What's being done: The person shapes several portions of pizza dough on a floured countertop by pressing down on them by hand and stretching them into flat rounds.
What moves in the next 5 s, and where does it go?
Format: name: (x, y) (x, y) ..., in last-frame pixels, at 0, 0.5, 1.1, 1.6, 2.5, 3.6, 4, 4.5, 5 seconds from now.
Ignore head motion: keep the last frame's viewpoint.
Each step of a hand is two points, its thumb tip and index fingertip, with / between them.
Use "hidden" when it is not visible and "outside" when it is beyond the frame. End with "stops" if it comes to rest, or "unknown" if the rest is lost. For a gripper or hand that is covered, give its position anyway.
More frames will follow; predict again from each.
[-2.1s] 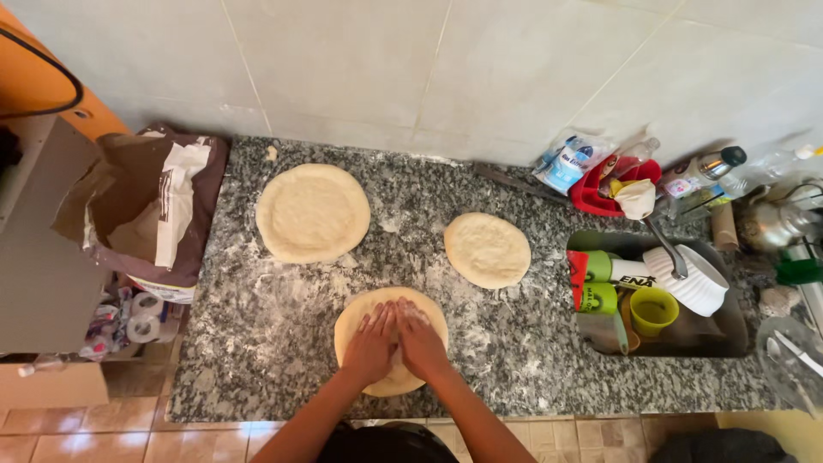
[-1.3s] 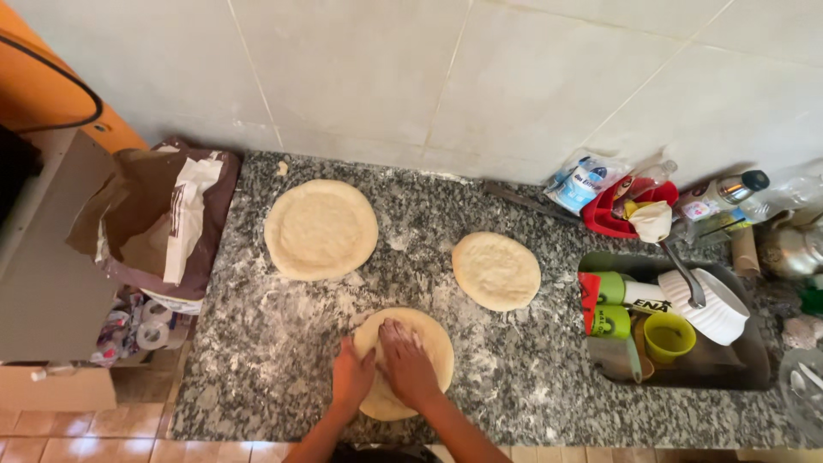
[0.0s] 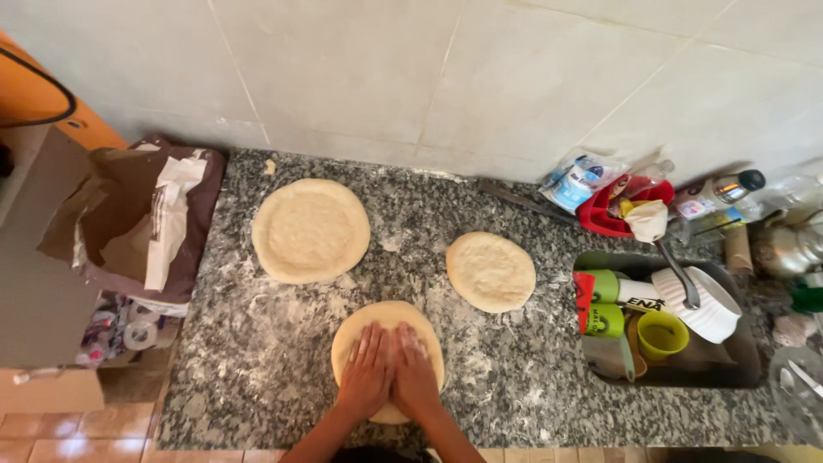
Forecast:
left hand: (391, 362)/(385, 329) (398, 353)/(389, 319) (374, 361)/(360, 368) (347, 330)/(336, 326) (346, 349)/(322, 343) (357, 341)/(329, 328) (365, 334)/(351, 313) (374, 329)/(356, 315) (377, 329)/(353, 313)
right hand: (390, 361)/(394, 327) (399, 355)/(394, 317) (381, 369)/(391, 331) (371, 368)/(399, 342) (369, 345)/(361, 321) (372, 354)/(373, 320) (376, 357)/(388, 321) (386, 353)/(394, 321) (389, 347)/(392, 317)

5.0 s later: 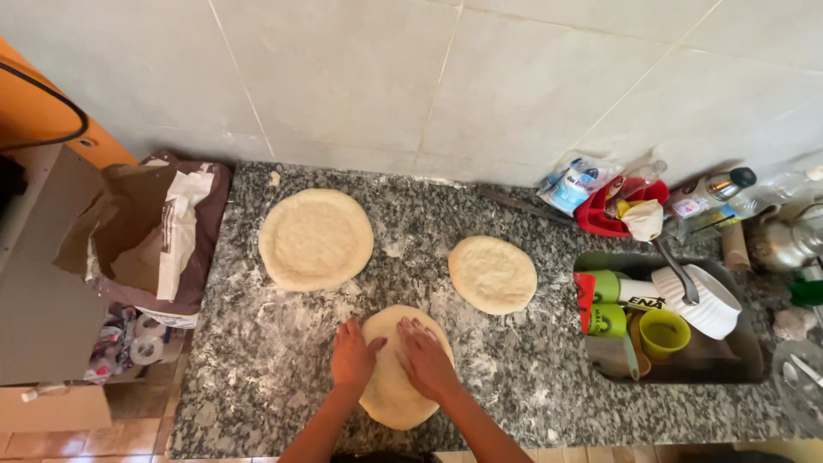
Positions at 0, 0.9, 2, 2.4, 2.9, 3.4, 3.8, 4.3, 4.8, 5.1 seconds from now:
left hand: (383, 336)/(359, 322) (369, 344)/(351, 323) (357, 356)/(344, 329) (357, 353)/(344, 329) (365, 345)/(341, 330) (368, 338)/(362, 326) (387, 357)/(381, 330) (393, 361)/(383, 328) (384, 384)/(378, 355) (378, 401)/(375, 370)
right hand: (397, 353)/(398, 323) (370, 382)/(375, 343) (339, 427)/(355, 369) (351, 386)/(362, 349) (365, 365)/(374, 342) (376, 347)/(377, 332) (382, 350)/(381, 329) (399, 351)/(399, 324) (421, 367)/(420, 342) (426, 387)/(421, 365)

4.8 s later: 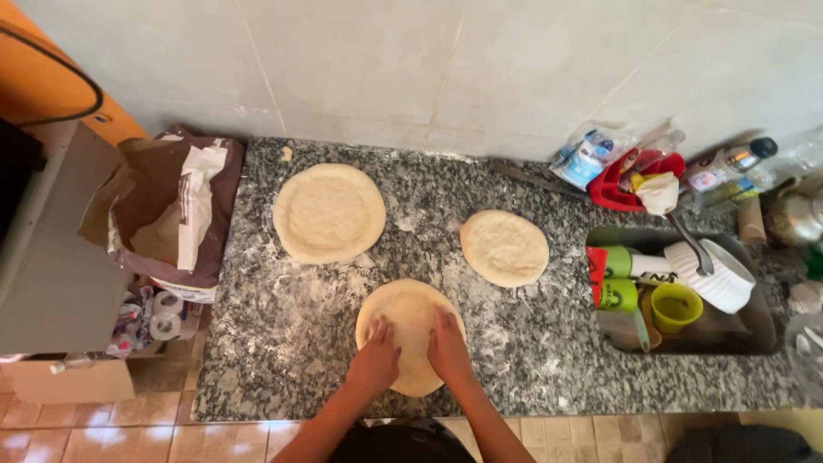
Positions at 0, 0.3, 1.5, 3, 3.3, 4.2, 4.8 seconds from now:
left hand: (398, 349)/(391, 322) (392, 365)/(389, 336) (371, 378)/(377, 368) (404, 337)/(410, 313) (413, 328)/(413, 312) (402, 374)/(413, 347) (401, 387)/(402, 349)
right hand: (434, 332)/(432, 308) (439, 351)/(433, 330) (382, 377)/(373, 353) (420, 341)/(411, 314) (424, 332)/(422, 316) (414, 388)/(413, 346) (423, 380)/(422, 351)

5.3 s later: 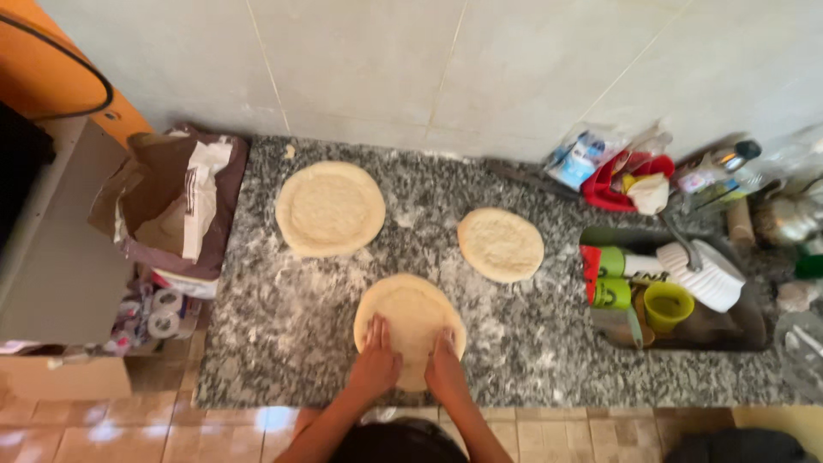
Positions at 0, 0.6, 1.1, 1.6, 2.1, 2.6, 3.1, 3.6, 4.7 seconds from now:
left hand: (401, 358)/(386, 320) (407, 334)/(400, 299) (406, 314)/(393, 312) (388, 313)/(375, 295) (361, 339)/(338, 325) (370, 308)/(356, 312) (399, 311)/(405, 286) (410, 306)/(414, 284) (401, 332)/(383, 302)
right hand: (431, 355)/(440, 328) (430, 336)/(433, 306) (437, 323)/(435, 307) (432, 337)/(442, 339) (425, 314)/(442, 321) (418, 298)/(432, 284) (401, 312)/(411, 283) (411, 311)/(416, 284) (420, 335)/(434, 314)

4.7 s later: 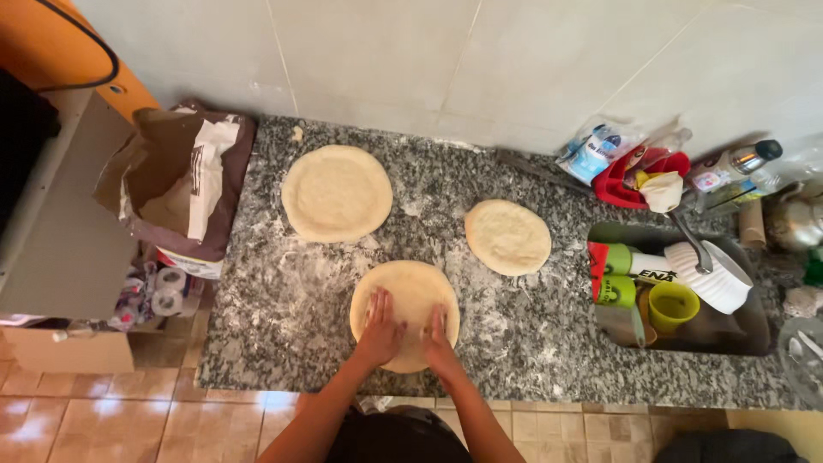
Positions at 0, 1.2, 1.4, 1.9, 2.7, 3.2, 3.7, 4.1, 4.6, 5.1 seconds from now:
left hand: (404, 323)/(387, 292) (401, 332)/(406, 316) (409, 325)/(408, 298) (413, 311)/(412, 288) (405, 302)/(413, 278) (410, 304)/(412, 275) (407, 317)/(406, 284) (410, 335)/(395, 299) (407, 334)/(393, 302) (392, 307)/(371, 293)
right hand: (423, 327)/(438, 306) (410, 337)/(409, 328) (415, 331)/(410, 304) (415, 315)/(413, 295) (412, 303)/(410, 286) (406, 303)/(413, 276) (409, 321)/(415, 289) (411, 339)/(427, 307) (415, 341)/(432, 314) (428, 314)/(443, 319)

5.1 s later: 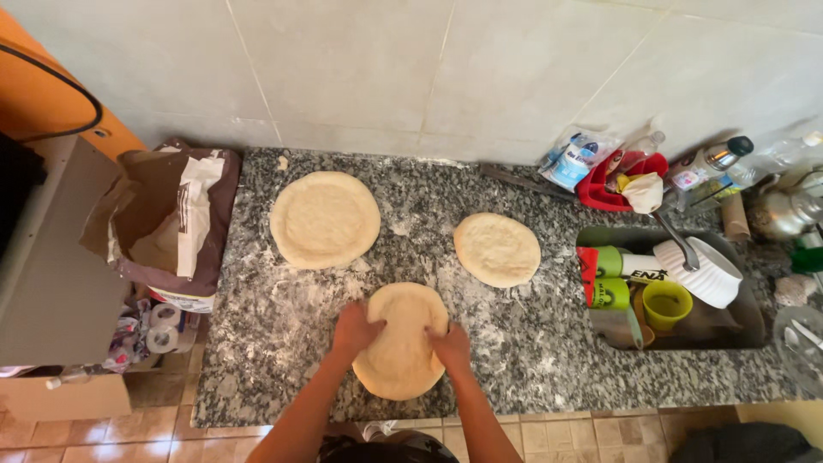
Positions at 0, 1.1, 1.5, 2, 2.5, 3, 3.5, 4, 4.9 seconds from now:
left hand: (388, 324)/(366, 311) (363, 349)/(344, 349) (405, 340)/(377, 304) (399, 327)/(382, 295) (396, 326)/(383, 296) (405, 355)/(390, 317) (413, 348)/(402, 327) (418, 335)/(414, 306) (421, 349)/(410, 315)
right hand: (424, 328)/(440, 332) (422, 297)/(434, 283) (405, 325)/(407, 295) (403, 324)/(395, 296) (402, 325)/(386, 298) (410, 355)/(393, 319) (420, 349)/(408, 346) (422, 334)/(410, 302) (422, 340)/(411, 307)

